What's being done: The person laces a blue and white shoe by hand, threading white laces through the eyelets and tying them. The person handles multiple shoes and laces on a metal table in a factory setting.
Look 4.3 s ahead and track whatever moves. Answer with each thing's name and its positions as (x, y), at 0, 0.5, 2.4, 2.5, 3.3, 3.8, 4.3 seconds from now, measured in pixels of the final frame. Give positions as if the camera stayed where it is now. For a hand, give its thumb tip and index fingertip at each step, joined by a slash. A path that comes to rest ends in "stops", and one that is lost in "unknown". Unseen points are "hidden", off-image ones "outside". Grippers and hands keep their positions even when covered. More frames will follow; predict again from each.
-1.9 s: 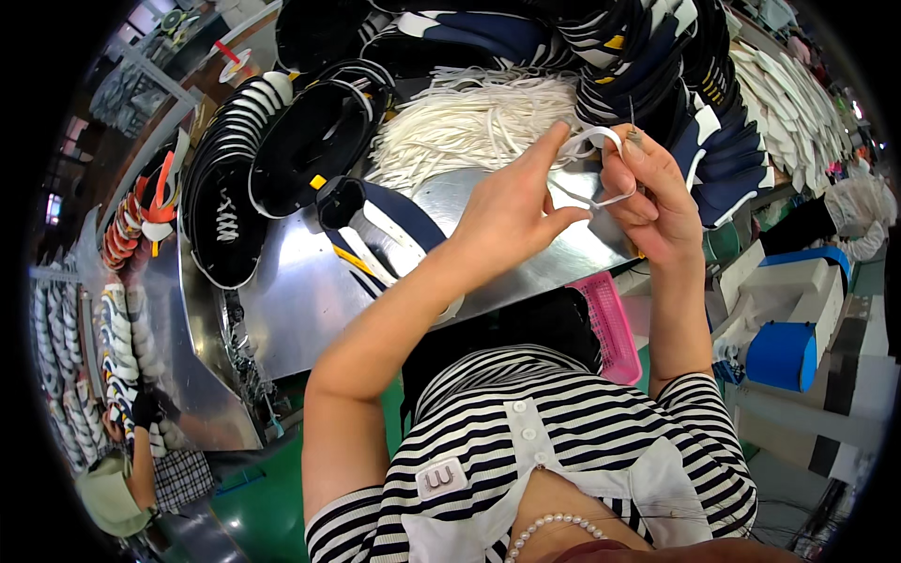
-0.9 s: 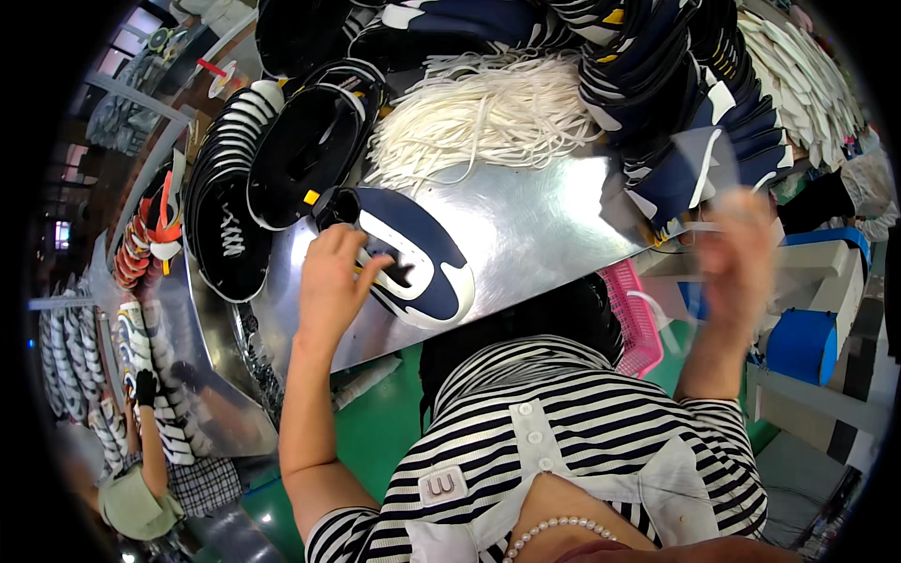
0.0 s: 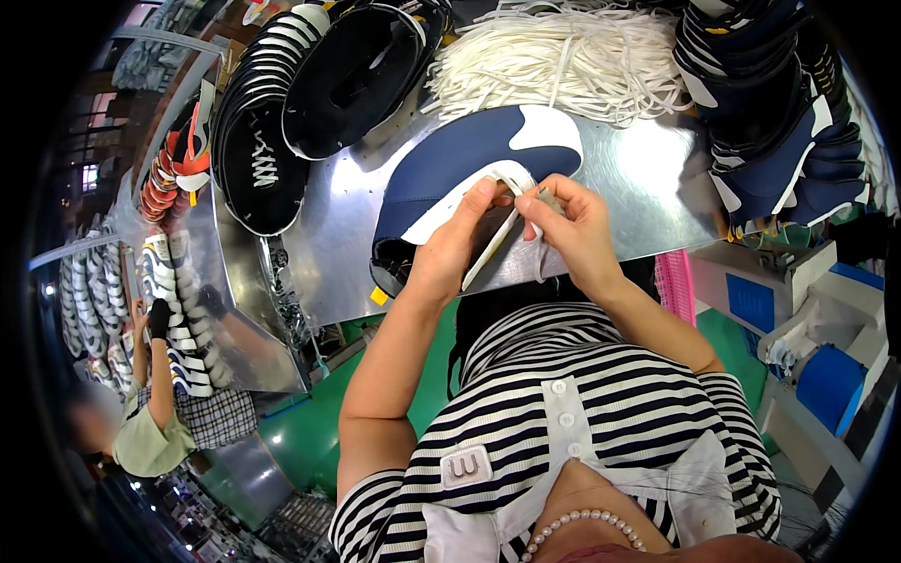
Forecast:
navy and white shoe upper: (465, 190) (471, 199) (477, 187) (476, 190) (412, 139) (472, 197) (458, 210)
white shoelace: (521, 214) (507, 237) hidden hidden (475, 197) (544, 216) (513, 181)
small lacing hook tool: (546, 201) (533, 237) hidden hidden (556, 281) (574, 192) (531, 137)
left hand: (480, 182)/(509, 191) (491, 206)/(496, 208) (497, 207)/(499, 191) (500, 218)/(496, 195) (421, 191)/(415, 175) (488, 237)/(482, 215) (517, 207)/(494, 207)
right hand: (519, 203)/(522, 210) (527, 239)/(532, 223) (564, 160)/(578, 124) (557, 154)/(571, 124) (564, 301)/(569, 290) (545, 208)/(536, 196) (505, 151)/(507, 124)

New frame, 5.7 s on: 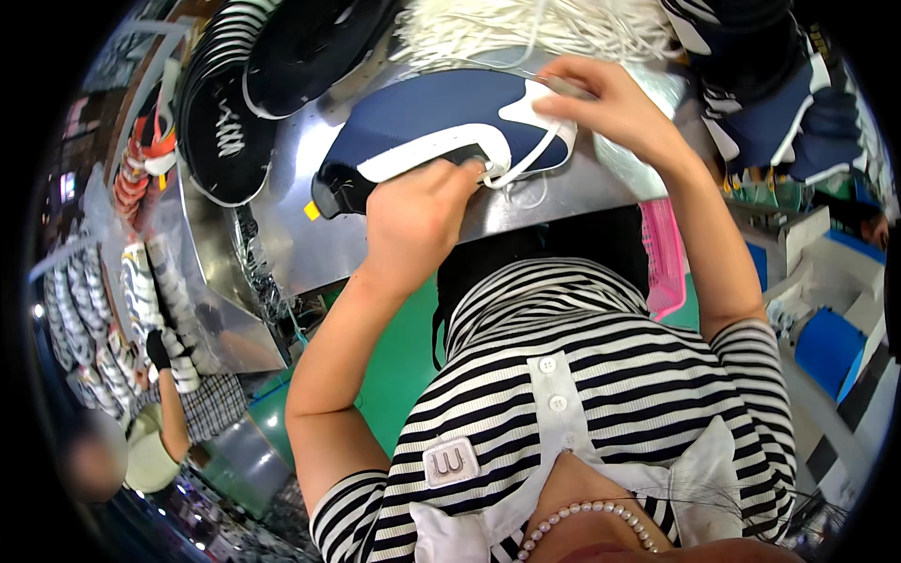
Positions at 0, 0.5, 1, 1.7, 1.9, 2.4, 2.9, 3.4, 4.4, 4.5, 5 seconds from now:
navy and white shoe upper: (439, 144) (446, 140) (453, 131) (482, 123) (488, 115) (463, 144) (472, 135) (473, 134) (468, 142) (462, 140) (480, 150)
white shoelace: (518, 169) (509, 197) (502, 198) (502, 162) (513, 138) (520, 152) (526, 163) (524, 169) (520, 164) (517, 165) (504, 145)
small lacing hook tool: (560, 84) (564, 92) (572, 101) (609, 102) (611, 106) (537, 105) (546, 121) (523, 127) (516, 99) (506, 95) (514, 74)
left hand: (471, 191)/(471, 167) (487, 158)/(489, 165) (462, 131)/(460, 128) (422, 174)/(418, 163) (465, 109)/(462, 103) (468, 97)/(485, 128) (493, 127)/(484, 124) (495, 138)/(497, 145) (499, 141)/(490, 125) (495, 143)/(488, 130) (442, 199)/(435, 181)
right hand: (543, 115)/(543, 91) (538, 134)/(545, 80) (540, 112)/(551, 102) (586, 107)/(599, 91) (573, 109)/(565, 92) (510, 116)/(513, 92) (529, 134)/(536, 111) (527, 135)/(532, 124) (513, 108)/(516, 93) (507, 104)/(512, 92) (514, 84)/(522, 76)

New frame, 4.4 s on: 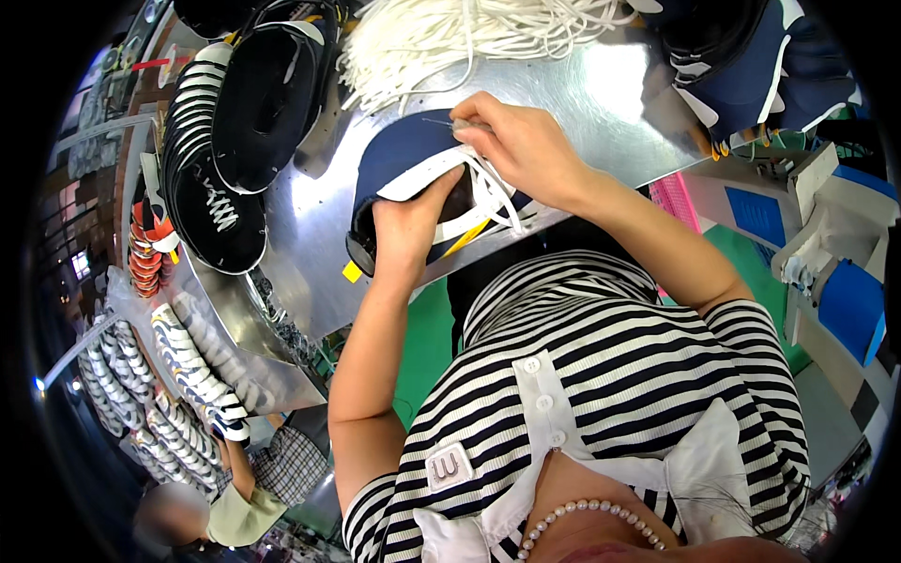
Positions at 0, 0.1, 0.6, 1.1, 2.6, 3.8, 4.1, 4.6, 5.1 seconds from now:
navy and white shoe upper: (429, 180) (424, 180) (444, 184) (443, 180) (447, 216) (420, 203) (425, 196) (437, 190) (441, 181)
white shoelace: (487, 186) (485, 189) (455, 184) (472, 168) (484, 211) (437, 202) (433, 205) (452, 186) (472, 168)
small lacing hook tool: (465, 124) (454, 122) (457, 97) (513, 213) (463, 158) (440, 192) (455, 181) (482, 162) (510, 142)
left hand: (459, 171)/(448, 155) (455, 174)/(447, 160) (411, 251)/(399, 237) (466, 211)/(435, 204) (472, 218)/(407, 182) (427, 216)/(404, 191) (425, 203)/(413, 183) (423, 206)/(412, 180) (435, 180)/(397, 159)
right hand: (463, 134)/(464, 117) (456, 132)/(461, 116) (458, 109)/(466, 96) (510, 219)/(513, 203) (443, 188)/(443, 179) (463, 195)/(448, 171) (460, 202)/(441, 170) (466, 191)/(461, 170) (492, 165)/(504, 137)

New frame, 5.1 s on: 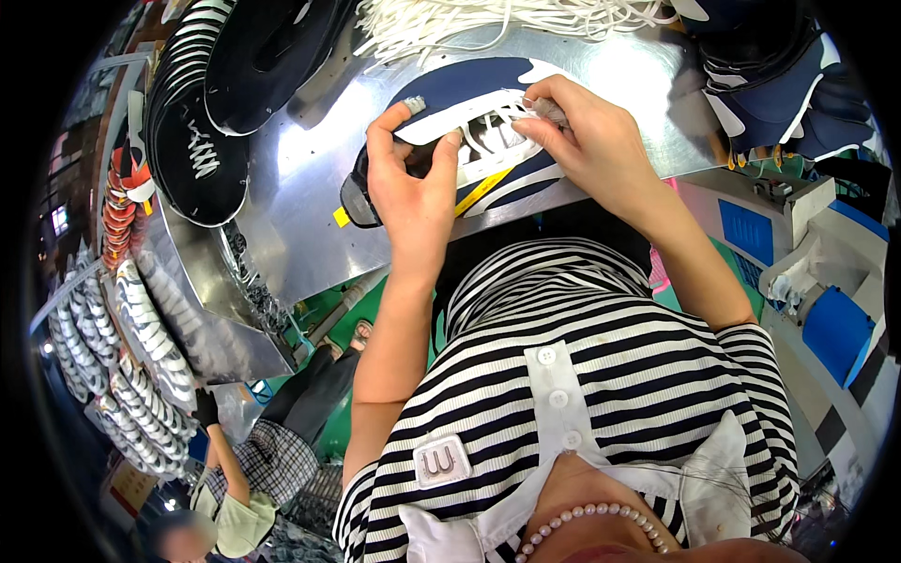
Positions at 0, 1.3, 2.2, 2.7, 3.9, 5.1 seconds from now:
navy and white shoe upper: (462, 138) (445, 115) (450, 119) (463, 129) (453, 130) (465, 125)
white shoelace: (496, 129) (509, 153) (484, 94) (511, 122) (505, 110) (509, 106)
small lacing hook tool: (545, 110) (551, 230) (540, 137) (530, 147) (524, 78) (545, 151)
left hand: (454, 136)/(414, 108) (465, 146)/(455, 124) (492, 142)/(462, 136) (520, 169)/(499, 162) (518, 160)/(490, 150) (513, 156)/(489, 146)
right hand: (521, 129)/(538, 103) (528, 236)/(526, 229) (533, 139)/(541, 125) (527, 150)/(534, 145) (502, 92)/(512, 85) (542, 153)/(550, 152)

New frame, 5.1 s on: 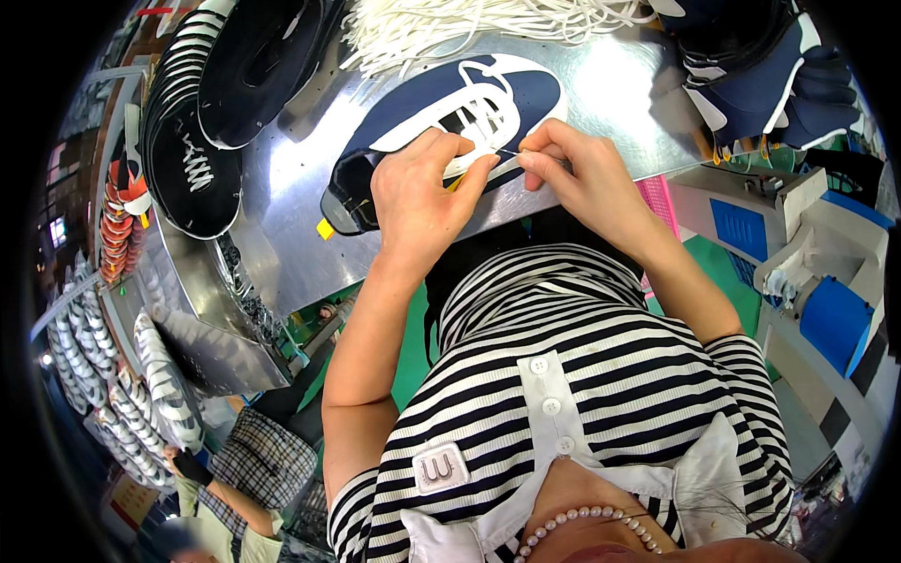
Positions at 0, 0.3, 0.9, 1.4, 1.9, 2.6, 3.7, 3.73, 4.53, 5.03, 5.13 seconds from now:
navy and white shoe upper: (443, 134) (444, 139) (427, 146) (438, 146) (418, 169) (420, 166) (430, 148) (430, 147) (447, 133) stops
white shoelace: (486, 113) (493, 127) (463, 166) (481, 140) (458, 161) (463, 162) (443, 143) (444, 141) (470, 125) stops
small lacing hook tool: (524, 155) (522, 166) (477, 132) (550, 50) (464, 118) (470, 138) (468, 147) (468, 146) (556, 179) (511, 152) (512, 153)
left hand: (492, 161)/(468, 153) (486, 174)/(470, 169) (469, 182)/(461, 178) (477, 190)/(455, 158) (440, 142)/(405, 132) (436, 157)/(412, 137) (449, 158)/(422, 112) (450, 158)/(423, 113) (447, 177)/(412, 136) (449, 183)/(439, 164) (440, 181)/(427, 158)
right hand: (520, 157)/(529, 156) (530, 158)/(536, 152) (473, 151)/(465, 133) (519, 54)/(508, 40) (435, 129)/(428, 114) (468, 143)/(471, 128) (467, 145)/(449, 136) (466, 143)/(449, 135) (513, 182)/(506, 169) (477, 163)/(481, 159) (475, 157)/(478, 157)

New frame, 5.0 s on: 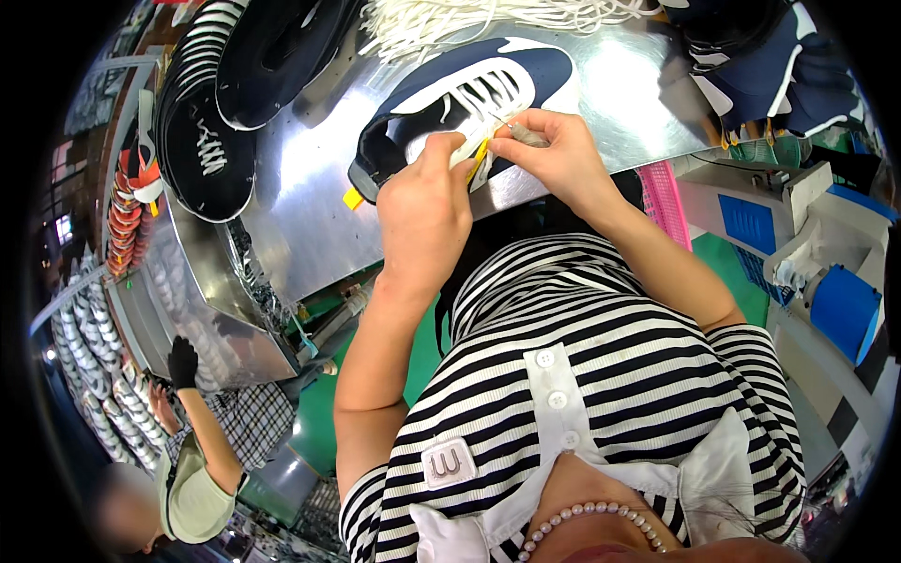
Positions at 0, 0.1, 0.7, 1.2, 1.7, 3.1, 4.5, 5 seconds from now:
navy and white shoe upper: (462, 113) (461, 115) (455, 114) (455, 115) (459, 146) (192, 204) (204, 173) (204, 173)
white shoelace: (486, 107) (485, 108) (478, 106) (472, 106) (194, 188) stops
small lacing hook tool: (525, 135) (526, 135) (514, 128) (521, 95) (527, 65) (418, 56) (489, 68) (529, 89)
navy and white shoe upper: (279, 53) (279, 53) (279, 53) (279, 53) (279, 53) (279, 53) (426, 142) (427, 99)
left hand: (466, 163)/(456, 144) (457, 160)/(443, 138) (473, 147)/(446, 133) (483, 159)/(473, 137) (467, 203)/(450, 184) (239, 127)/(234, 109) (434, 119)/(432, 139) (449, 78)/(482, 86)
right hand: (493, 145)/(495, 143) (491, 138)/(493, 140) (500, 139)/(508, 123) (489, 139)/(500, 139) (516, 79)/(521, 61) (432, 57)/(430, 48) (468, 72)/(472, 75) (496, 95)/(492, 102)

